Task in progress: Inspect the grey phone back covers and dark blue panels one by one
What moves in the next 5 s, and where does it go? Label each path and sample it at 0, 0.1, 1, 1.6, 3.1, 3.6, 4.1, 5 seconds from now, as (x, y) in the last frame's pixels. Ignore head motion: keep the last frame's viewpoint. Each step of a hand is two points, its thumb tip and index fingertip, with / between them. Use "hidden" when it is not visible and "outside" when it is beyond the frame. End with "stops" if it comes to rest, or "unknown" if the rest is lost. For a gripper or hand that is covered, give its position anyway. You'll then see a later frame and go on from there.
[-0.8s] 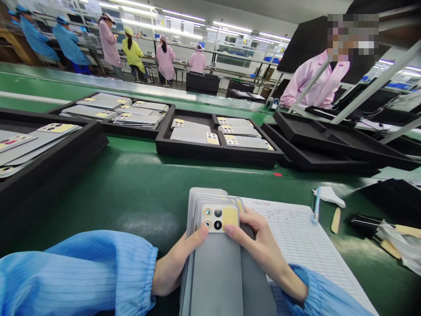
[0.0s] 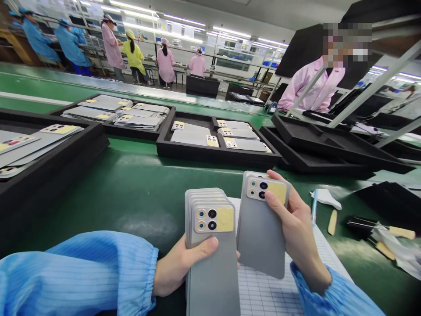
stack of grey phone back covers with dark blue undersides: (222, 248) (222, 248) (222, 259) (222, 259) (224, 258) (227, 254) (224, 259) (225, 259)
left hand: (219, 238)/(233, 245) (220, 240)/(233, 244) (231, 258)/(242, 240) (233, 266)/(248, 259) (219, 234)/(215, 217) (225, 253)/(233, 235) (224, 254)/(231, 229) (215, 230)/(219, 222)
right hand: (268, 191)/(272, 171) (261, 195)/(269, 170) (218, 234)/(226, 198) (230, 220)/(227, 199) (225, 217)/(220, 211) (264, 194)/(269, 170) (241, 214)/(225, 202) (224, 223)/(220, 218)

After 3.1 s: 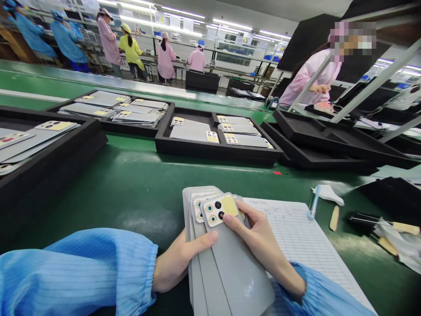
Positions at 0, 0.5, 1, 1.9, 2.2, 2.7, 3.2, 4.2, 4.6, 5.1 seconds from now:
left hand: (218, 231)/(215, 214) (225, 250)/(233, 232) (224, 251)/(231, 225) (214, 227)/(219, 219) (211, 220)/(218, 219) (221, 241)/(234, 232) (224, 248)/(235, 232) (216, 225)/(220, 215) (213, 225)/(221, 220) (220, 239)/(231, 238)
right hand: (224, 214)/(220, 208) (265, 190)/(270, 166) (241, 211)/(225, 199) (224, 220)/(220, 215) (238, 207)/(231, 202) (250, 199)/(255, 172) (230, 224)/(227, 210) (223, 228)/(226, 208) (260, 197)/(256, 189) (249, 202)/(237, 199)

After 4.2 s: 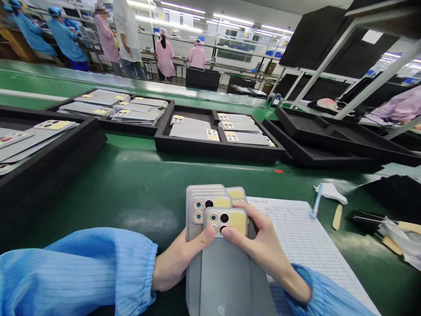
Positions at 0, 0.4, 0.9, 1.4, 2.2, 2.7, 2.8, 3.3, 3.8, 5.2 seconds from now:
stack of grey phone back covers with dark blue undersides: (224, 253) (223, 249) (221, 251) (220, 255) (218, 241) (221, 239) (221, 241) (222, 245) (220, 249) (226, 257)
left hand: (216, 225)/(221, 214) (213, 225)/(221, 219) (220, 238)/(231, 237) (222, 240)/(226, 219) (212, 224)/(217, 220) (214, 226)/(219, 220) (211, 220)/(216, 218) (216, 231)/(229, 231) (218, 233)/(231, 229) (227, 249)/(228, 242)
right hand: (223, 228)/(226, 208) (261, 196)/(257, 188) (250, 201)/(238, 198) (220, 234)/(220, 220) (222, 221)/(218, 205) (225, 215)/(219, 206) (230, 213)/(224, 205) (276, 188)/(285, 164) (242, 211)/(230, 209) (226, 225)/(225, 210)

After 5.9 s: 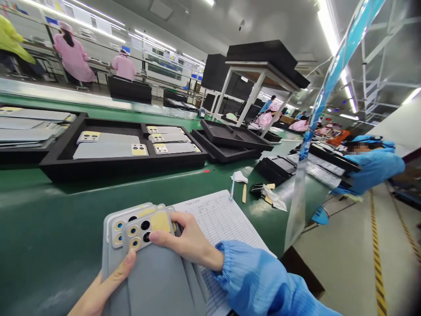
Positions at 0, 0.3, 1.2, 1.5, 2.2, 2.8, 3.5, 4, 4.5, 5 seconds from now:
stack of grey phone back covers with dark blue undersides: (150, 268) (154, 269) (145, 261) (144, 268) (142, 270) (145, 274) (146, 275) (145, 277) (147, 276) (168, 248)
left hand: (138, 240)/(143, 219) (137, 251)/(139, 238) unknown
right hand: (150, 239)/(146, 228) (162, 218)/(156, 213) (172, 207)/(157, 205) (153, 230)/(142, 220) (148, 244)/(135, 247) (153, 239)/(151, 230) (148, 243)/(145, 231) (151, 239)/(146, 225) (148, 242)/(145, 229) (182, 202)/(179, 197)

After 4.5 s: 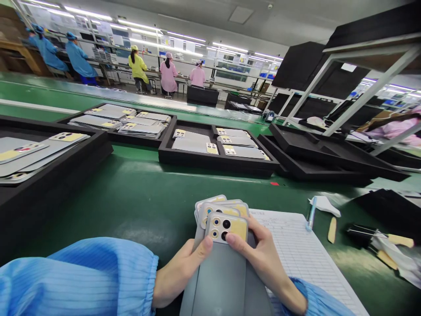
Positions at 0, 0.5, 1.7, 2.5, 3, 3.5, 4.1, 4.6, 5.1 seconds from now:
stack of grey phone back covers with dark blue undersides: (222, 262) (242, 247) (228, 262) (222, 209) (220, 209) (224, 207) (219, 196) (235, 214) (267, 256)
left hand: (212, 235)/(217, 242) (208, 232)/(211, 240) (227, 261)/(224, 248) (206, 199)/(198, 171) (212, 206)/(203, 186) (220, 204)/(207, 173) (210, 203)/(204, 178) (223, 215)/(220, 183) (243, 228)/(257, 193)
right hand: (227, 232)/(222, 219) (262, 209)/(256, 203) (228, 241)/(229, 214) (207, 211)/(198, 199) (230, 223)/(225, 203) (243, 212)/(249, 205) (240, 201)/(238, 194) (248, 221)/(239, 212) (268, 297)/(240, 223)

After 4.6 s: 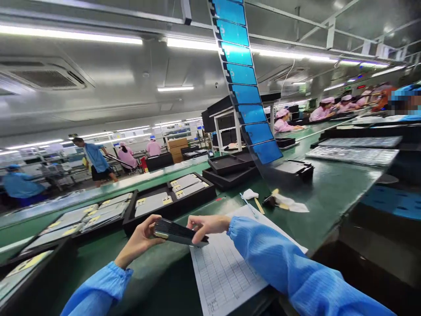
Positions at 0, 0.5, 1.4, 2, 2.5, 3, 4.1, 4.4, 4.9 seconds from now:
stack of grey phone back covers with dark blue undersides: (180, 233) (190, 242) (177, 241) (162, 264) (172, 273) (175, 282) stops
left hand: (169, 237)/(165, 220) (172, 234)/(174, 212) (193, 258)/(169, 213) (152, 246)/(176, 239) (164, 270)/(183, 264) (168, 281)/(185, 274) stops
right hand: (188, 233)/(185, 231) (192, 262)/(179, 236) unknown

